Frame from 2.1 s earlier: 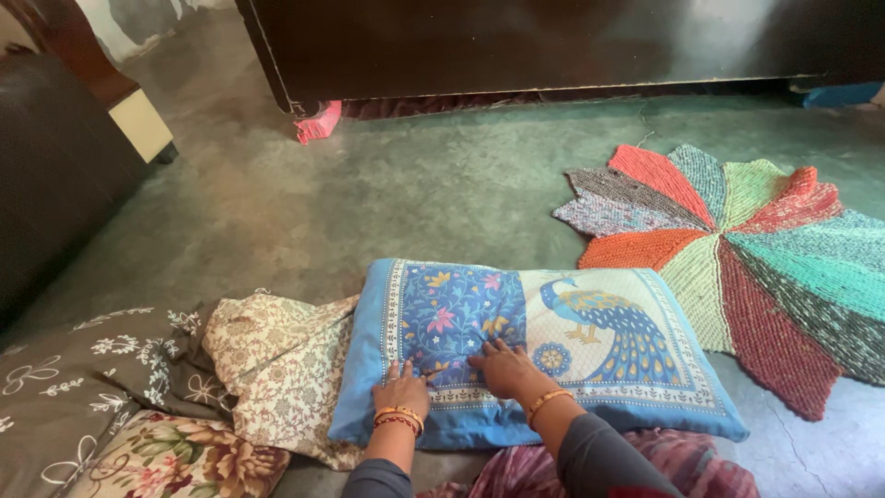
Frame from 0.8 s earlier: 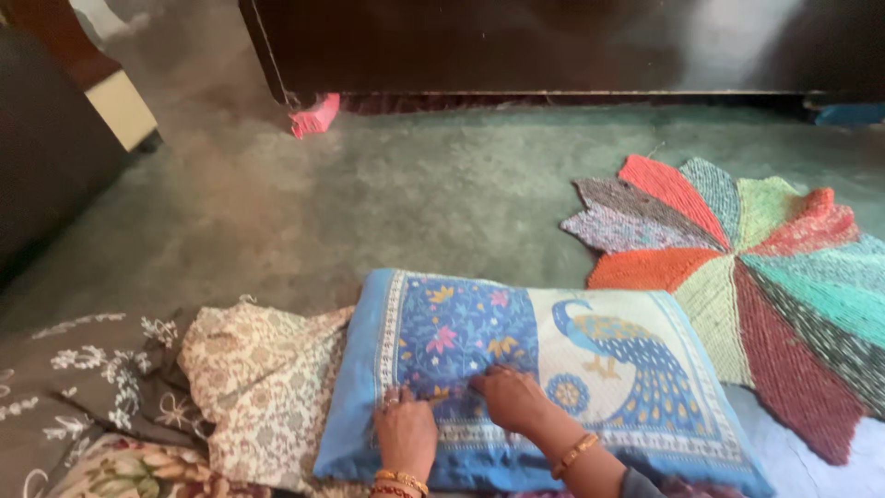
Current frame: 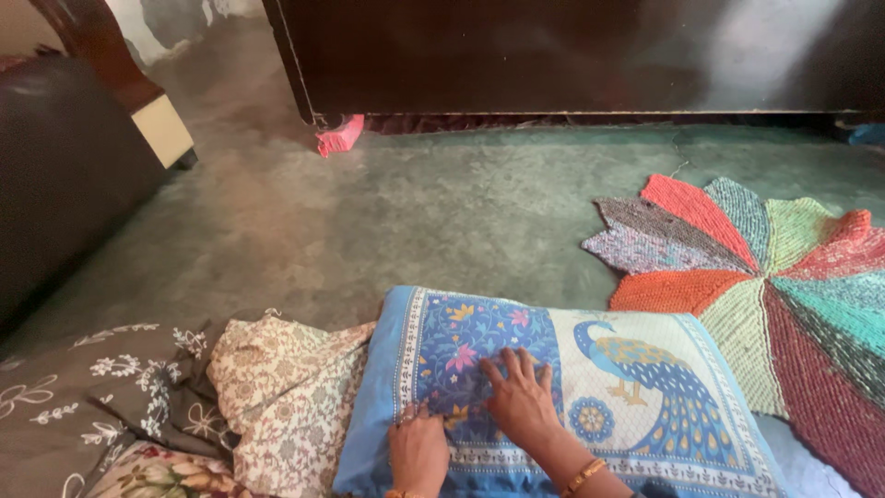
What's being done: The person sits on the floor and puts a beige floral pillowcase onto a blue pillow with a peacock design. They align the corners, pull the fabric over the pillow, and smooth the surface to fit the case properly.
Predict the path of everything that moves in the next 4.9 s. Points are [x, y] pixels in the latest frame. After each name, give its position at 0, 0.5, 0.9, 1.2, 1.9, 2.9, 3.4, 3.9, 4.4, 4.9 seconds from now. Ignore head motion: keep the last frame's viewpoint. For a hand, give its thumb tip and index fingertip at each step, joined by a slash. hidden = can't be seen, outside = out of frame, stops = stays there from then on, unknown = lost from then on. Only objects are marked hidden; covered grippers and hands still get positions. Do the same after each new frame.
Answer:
blue peacock pillow: [556, 396] [556, 396] [556, 396] [556, 396] [556, 396] [556, 396] [570, 395] [587, 386] [606, 319] [590, 327]
left hand: [434, 429]/[439, 423] [448, 419]/[441, 373] [440, 370]/[424, 312] [434, 337]/[429, 286] [443, 406]/[434, 336] [387, 418]/[358, 391] [393, 400]/[358, 383] [388, 360]/[392, 337] [428, 395]/[402, 348] [417, 386]/[415, 376]
right hand: [488, 405]/[486, 362] [481, 425]/[488, 371] [466, 347]/[466, 325] [470, 336]/[472, 321] [480, 373]/[478, 347] [482, 398]/[477, 380] [456, 449]/[450, 382] [486, 375]/[476, 343] [530, 242]/[528, 228] [471, 315]/[429, 244]

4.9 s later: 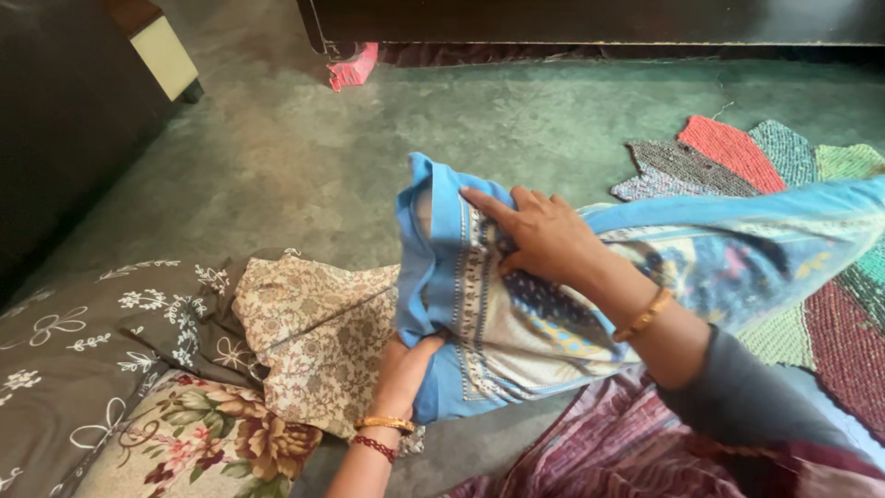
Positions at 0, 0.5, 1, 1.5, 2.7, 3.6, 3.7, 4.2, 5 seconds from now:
blue peacock pillow: [622, 284] [654, 286] [591, 340] [605, 358] [660, 397] [671, 406] [680, 405] [714, 399] [717, 403]
beige floral pillowcase: [322, 340] [322, 340] [322, 340] [322, 340] [338, 339] [354, 309] [365, 299] [460, 266] [469, 274]
left hand: [445, 336]/[442, 326] [444, 326]/[456, 335] [418, 331]/[420, 333] [419, 328]/[426, 325] [387, 351]/[385, 355] [470, 274]/[469, 275] [509, 303]/[499, 308] [450, 345]/[454, 310] [463, 344]/[461, 338]
right hand: [506, 267]/[466, 188] [510, 223]/[463, 173] [502, 284]/[502, 232] [454, 410]/[465, 338] [540, 369]/[532, 331] [514, 414]/[495, 382] [515, 407]/[496, 374] [536, 334]/[531, 305] [537, 336]/[534, 306]

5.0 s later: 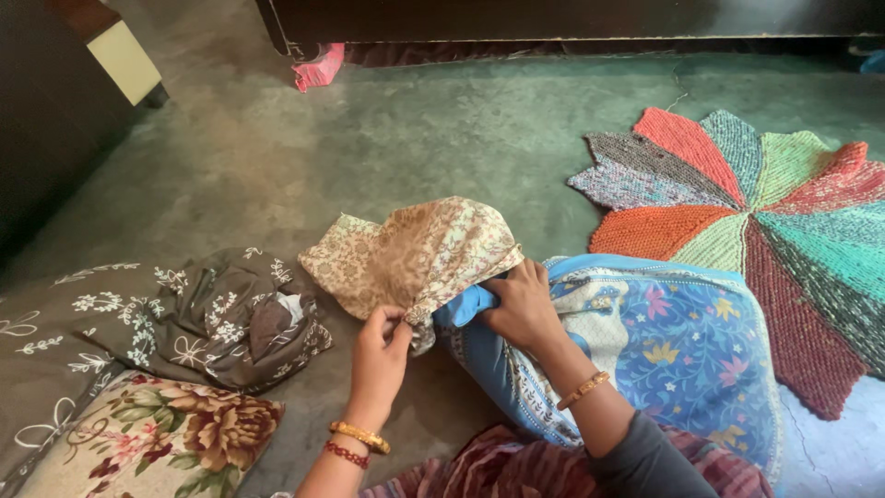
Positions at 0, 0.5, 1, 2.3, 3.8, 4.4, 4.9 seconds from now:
beige floral pillowcase: [415, 256] [402, 276] [406, 291] [405, 296] [411, 302] [408, 316] [411, 315]
left hand: [410, 322]/[408, 317] [421, 335]/[401, 308] [484, 352]/[473, 341] [539, 291]/[545, 280] [480, 366]/[478, 359] [455, 275]/[433, 259] [518, 298]/[487, 287]
right hand: [480, 311]/[478, 283] [472, 325]/[463, 291] [464, 325]/[465, 287] [477, 313]/[470, 303] [465, 314]/[460, 297] [462, 330]/[453, 301] [467, 337]/[462, 317]

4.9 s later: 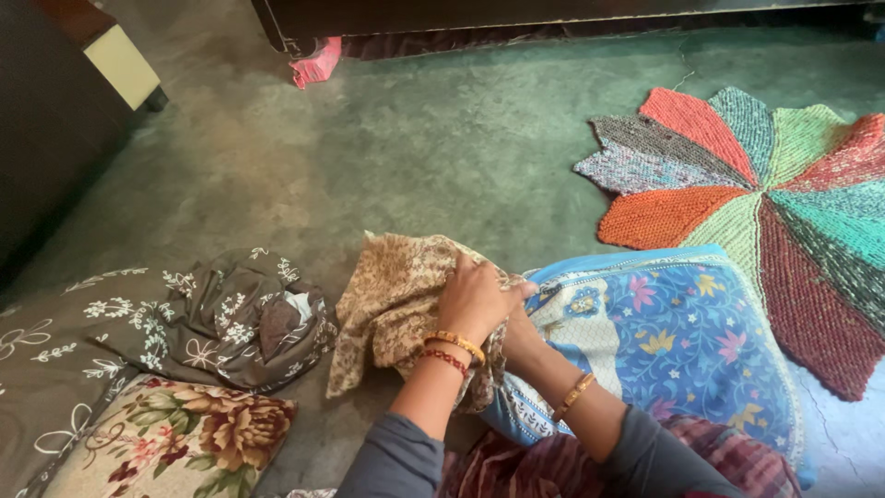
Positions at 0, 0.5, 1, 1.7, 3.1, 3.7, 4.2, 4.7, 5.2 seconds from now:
blue peacock pillow: [619, 343] [623, 344] [623, 344] [640, 343] [615, 357] [626, 353] [613, 350] [600, 339] [584, 334]
beige floral pillowcase: [412, 307] [409, 311] [420, 284] [472, 256] [421, 313] [443, 286] [436, 284] [429, 273] [421, 273]
left hand: [520, 289]/[488, 278] [460, 265]/[453, 256] [484, 272]/[466, 255] [530, 302]/[522, 281] [487, 304]/[486, 292] [461, 338]/[458, 320] [424, 364]/[400, 345] [423, 354]/[412, 337] [419, 360]/[404, 361]
right hand: [470, 328]/[464, 308] [465, 335]/[467, 303] [486, 306]/[481, 286] [516, 263]/[528, 242] [502, 288]/[510, 279] [539, 257]/[538, 251] [473, 386]/[494, 332] [461, 353]/[456, 344] [467, 383]/[489, 347]

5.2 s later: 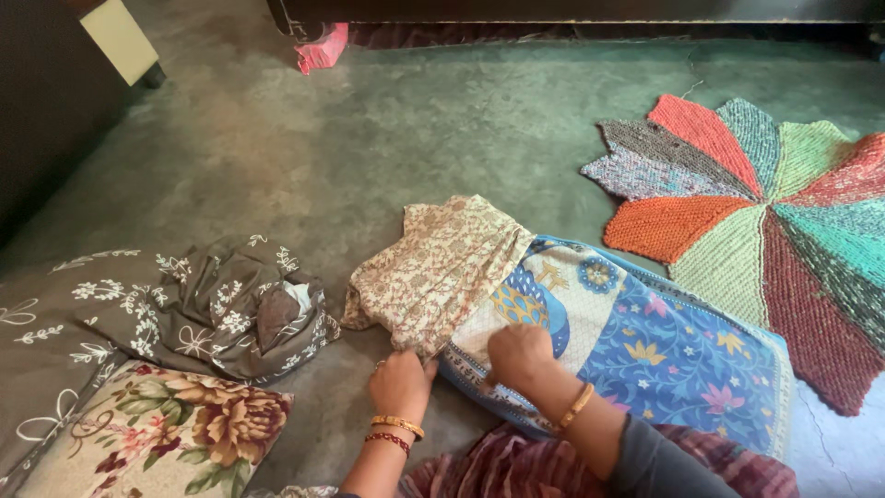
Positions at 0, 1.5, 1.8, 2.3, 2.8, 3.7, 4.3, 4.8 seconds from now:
blue peacock pillow: [606, 343] [572, 319] [571, 318] [572, 320] [572, 320] [570, 318] [550, 318] [541, 321]
beige floral pillowcase: [437, 273] [430, 257] [430, 264] [421, 274] [424, 278] [429, 277] [401, 286] [391, 281]
left hand: [432, 362]/[416, 362] [439, 335]/[438, 333] [415, 317]/[416, 328] [386, 299]/[382, 310] [395, 298]/[391, 303] [372, 271]/[361, 297] [350, 304]/[321, 301] [469, 283]/[466, 263]
right hand: [482, 388]/[505, 352] [450, 323]/[448, 328] [452, 321]/[456, 324] [450, 319]/[458, 323] [441, 332]/[452, 348] [529, 333]/[527, 352] [542, 286]/[574, 240] [531, 295]/[561, 264]

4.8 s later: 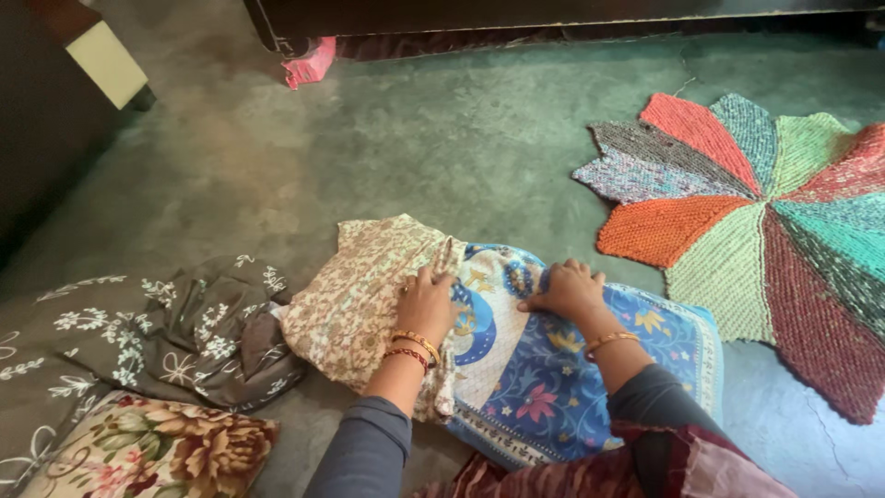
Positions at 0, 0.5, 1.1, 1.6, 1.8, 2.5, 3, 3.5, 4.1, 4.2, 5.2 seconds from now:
blue peacock pillow: [532, 339] [531, 344] [605, 348] [617, 356] [616, 361] [617, 352] [623, 350] [624, 359] [628, 365] [627, 361] [607, 351]
beige floral pillowcase: [373, 304] [371, 304] [374, 272] [380, 274] [377, 278] [407, 292] [417, 301] [429, 312] stops
left hand: [454, 303]/[451, 283] [407, 284]/[411, 252] [431, 317]/[406, 297] [435, 282]/[425, 275] [450, 280]/[439, 283] [496, 327]/[491, 311] [539, 363]/[535, 345] [437, 311]/[436, 268] [399, 330]/[400, 317] [403, 329]/[404, 313] [535, 338]/[527, 340]
right hand: [521, 312]/[552, 278] [515, 292]/[522, 262] [545, 332]/[544, 297] [519, 350]/[500, 291] [529, 341]/[487, 300] [537, 312]/[518, 294] [525, 298]/[514, 287] [544, 298]/[531, 284] [546, 355]/[553, 304] [553, 348]/[559, 302] [544, 307]/[551, 292]

